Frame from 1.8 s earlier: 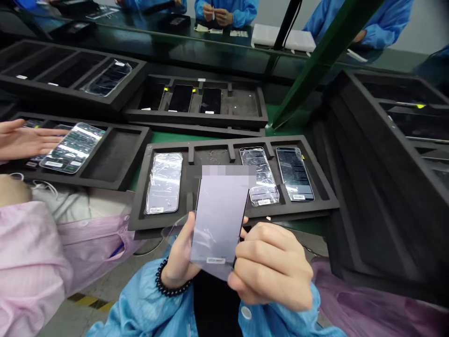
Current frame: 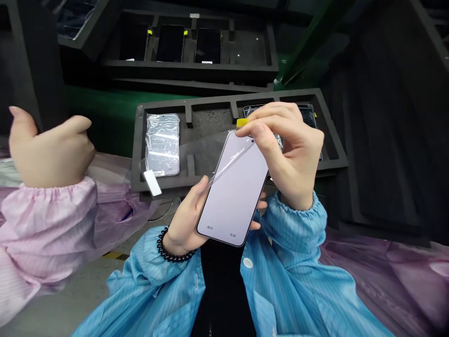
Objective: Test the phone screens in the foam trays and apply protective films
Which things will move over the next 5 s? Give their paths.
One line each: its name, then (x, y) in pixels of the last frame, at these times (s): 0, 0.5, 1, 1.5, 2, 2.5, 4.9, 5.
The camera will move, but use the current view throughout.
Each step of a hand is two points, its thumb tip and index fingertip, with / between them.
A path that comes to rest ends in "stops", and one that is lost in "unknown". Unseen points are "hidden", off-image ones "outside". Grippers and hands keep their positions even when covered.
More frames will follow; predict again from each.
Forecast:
smartphone with yellow tab: (234, 190) (230, 185) (220, 180) (220, 130) (215, 128) stops
smartphone with wrinkled film: (163, 144) (163, 144) (163, 144) (163, 144) (163, 144) (140, 139) (215, 195) (214, 194)
clear film with yellow tab: (205, 155) (202, 155) (220, 152) (220, 130) stops
wrinkled clear protective film: (163, 144) (163, 144) (163, 144) (163, 144) (163, 144) hidden (215, 195) (214, 194)
left hand: (211, 169)/(253, 175) (207, 167)/(250, 172) (197, 161)/(233, 160) (213, 124)/(227, 111) (184, 145)/(156, 114) (143, 130)/(132, 117) (209, 177)/(235, 189) (209, 172)/(239, 191)
right hand: (251, 124)/(237, 140) (250, 125)/(236, 138) (304, 117)/(278, 110) (279, 137)/(268, 134) (282, 140)/(271, 138) (280, 140)/(269, 140) (229, 160)/(235, 176) (238, 153)/(232, 163)

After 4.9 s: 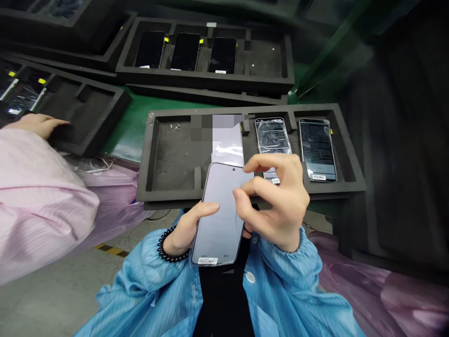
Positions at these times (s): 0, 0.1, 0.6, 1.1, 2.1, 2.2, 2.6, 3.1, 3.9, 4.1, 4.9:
smartphone with wrinkled film: (220, 215) (219, 214) (214, 203) (225, 222) (225, 222) (209, 214) (158, 158) (175, 150) stops
wrinkled clear protective film: (220, 215) (219, 214) (214, 204) (223, 193) (226, 213) (222, 189) (160, 143) (177, 139) stops
left hand: (216, 197)/(242, 210) (217, 192)/(246, 215) (193, 166)/(238, 176) (210, 179)/(257, 214) (208, 178)/(257, 203) (196, 172)/(241, 187) (154, 132)/(175, 142) (143, 184)/(153, 158) (154, 201)/(149, 165) (156, 202)/(160, 169) (151, 203)/(149, 168)
right hand: (239, 184)/(244, 202) (249, 177)/(241, 186) (202, 266)/(207, 252) (224, 182)/(229, 184) (225, 220)/(222, 194) (261, 200)/(241, 174) (276, 183)/(265, 179) (233, 177)/(225, 172) (225, 183)/(217, 165) (224, 184)/(218, 170) (223, 186)/(218, 159)

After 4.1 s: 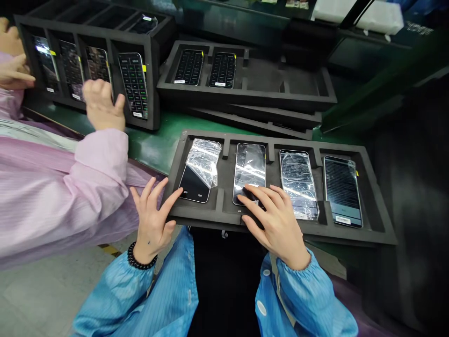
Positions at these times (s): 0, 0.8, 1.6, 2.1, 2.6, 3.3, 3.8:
left hand: (177, 222)/(183, 188) (172, 223)/(174, 186) (172, 224)/(176, 187) (174, 222)/(177, 184) (207, 181)/(208, 155) (204, 181)/(210, 168) (171, 189)/(169, 167)
right hand: (244, 213)/(239, 197) (243, 215)/(242, 188) (245, 214)/(248, 186) (252, 216)/(245, 199) (266, 187)/(265, 170) (267, 188)/(268, 164) (393, 219)/(397, 197)

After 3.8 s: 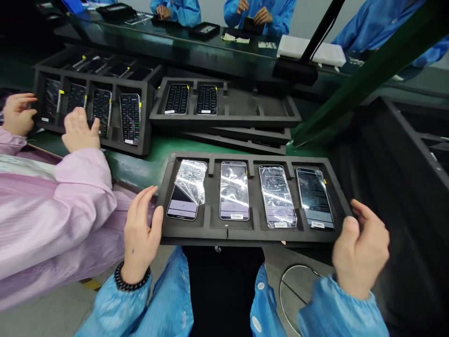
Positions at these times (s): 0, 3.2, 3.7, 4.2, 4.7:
left hand: (160, 208)/(158, 187) (127, 124)/(146, 124) (168, 197)/(163, 184) (198, 202)/(205, 194) (198, 199)/(200, 193)
right hand: (347, 218)/(350, 199) (314, 155)/(305, 140) (262, 223)/(253, 212) (247, 210)/(235, 195) (247, 208)/(235, 198)

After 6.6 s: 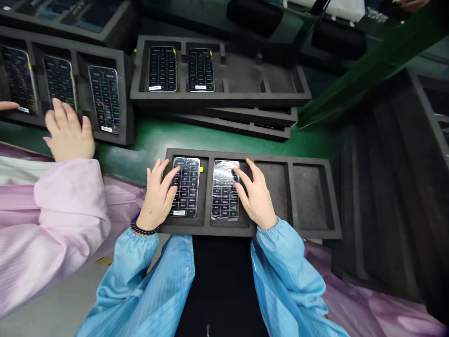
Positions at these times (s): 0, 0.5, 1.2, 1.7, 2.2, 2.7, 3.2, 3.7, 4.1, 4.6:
black foam tray with two phones: (247, 193) (247, 193) (247, 197) (238, 193) (274, 136) (279, 132) stops
left hand: (175, 185)/(180, 167) (192, 187)/(195, 166) (162, 198)/(156, 180) unknown
right hand: (237, 183)/(234, 170) (238, 183)/(236, 169) (315, 212)/(325, 197) (326, 197)/(339, 184) (339, 157)/(372, 144) (307, 144)/(333, 121) (251, 149)/(279, 118) (243, 168)/(236, 157) (242, 168)/(235, 154) (242, 167)/(235, 153)

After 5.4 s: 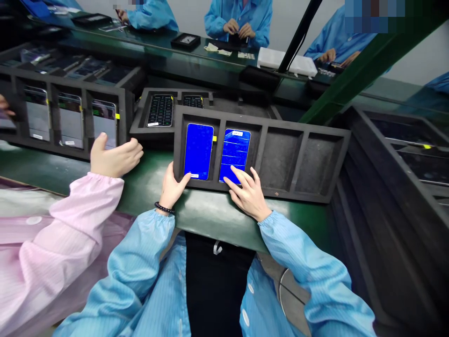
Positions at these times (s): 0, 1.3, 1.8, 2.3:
wrinkled clear protective film: (234, 155) (234, 154) (226, 181) (228, 192)
right hand: (232, 189)/(222, 177) (242, 143)/(242, 149) (233, 190)/(234, 195) (237, 195)/(239, 200)

